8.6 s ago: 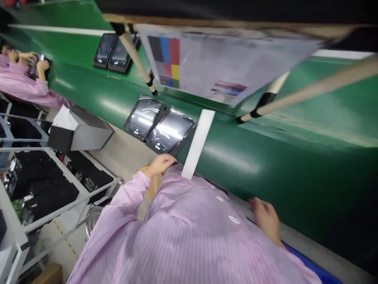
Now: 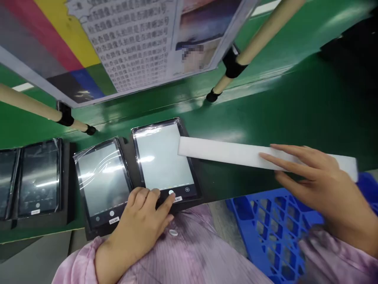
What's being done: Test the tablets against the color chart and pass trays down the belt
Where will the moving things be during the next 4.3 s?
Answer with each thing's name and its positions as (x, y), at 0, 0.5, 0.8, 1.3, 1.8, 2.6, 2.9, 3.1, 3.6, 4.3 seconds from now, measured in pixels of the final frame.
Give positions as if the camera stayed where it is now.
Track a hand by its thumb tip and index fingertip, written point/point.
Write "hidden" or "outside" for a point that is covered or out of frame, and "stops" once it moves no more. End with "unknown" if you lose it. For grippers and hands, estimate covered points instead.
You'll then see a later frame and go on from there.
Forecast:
white foam strip: (269, 158) (267, 158) (267, 151) (268, 140) stops
black tablet with film: (105, 185) (105, 185) (105, 185) (105, 185) (105, 185) (105, 185) (105, 185) (110, 179) (108, 191) (117, 176)
black foam tray: (135, 175) (135, 175) (135, 175) (142, 173) (146, 173) (151, 168) (153, 166) stops
left hand: (168, 209)/(171, 195) (146, 211)/(154, 197) (148, 211)/(144, 189) (152, 219)/(155, 202) (124, 228)/(120, 210) (102, 211)/(80, 194) (95, 207)/(84, 184) (70, 203)/(86, 187) (59, 235)/(74, 198) (119, 272)/outside

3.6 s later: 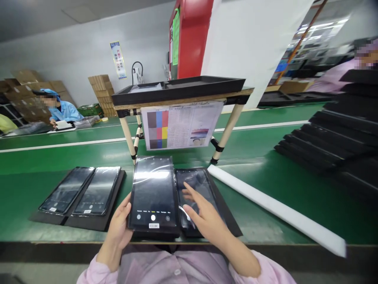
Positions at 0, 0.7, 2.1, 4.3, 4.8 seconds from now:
black tablet with film: (154, 196) (175, 172) (177, 189) (143, 207) (143, 207)
black tablet with film: (198, 197) (198, 197) (198, 197) hidden (183, 166)
left hand: (134, 202)/(135, 192) (172, 214)/(138, 184) (143, 196)/(141, 183) unknown
right hand: (184, 203)/(181, 185) (211, 182)/(192, 173) (214, 184)/(207, 149) unknown

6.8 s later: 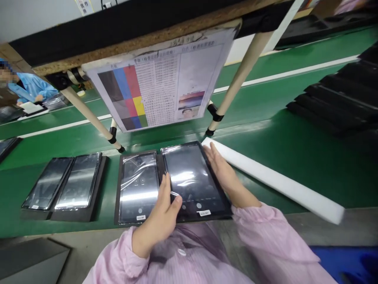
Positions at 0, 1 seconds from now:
left hand: (175, 196)/(166, 174) (136, 195)/(139, 187)
right hand: (218, 151)/(211, 140) (211, 182)/(202, 179)

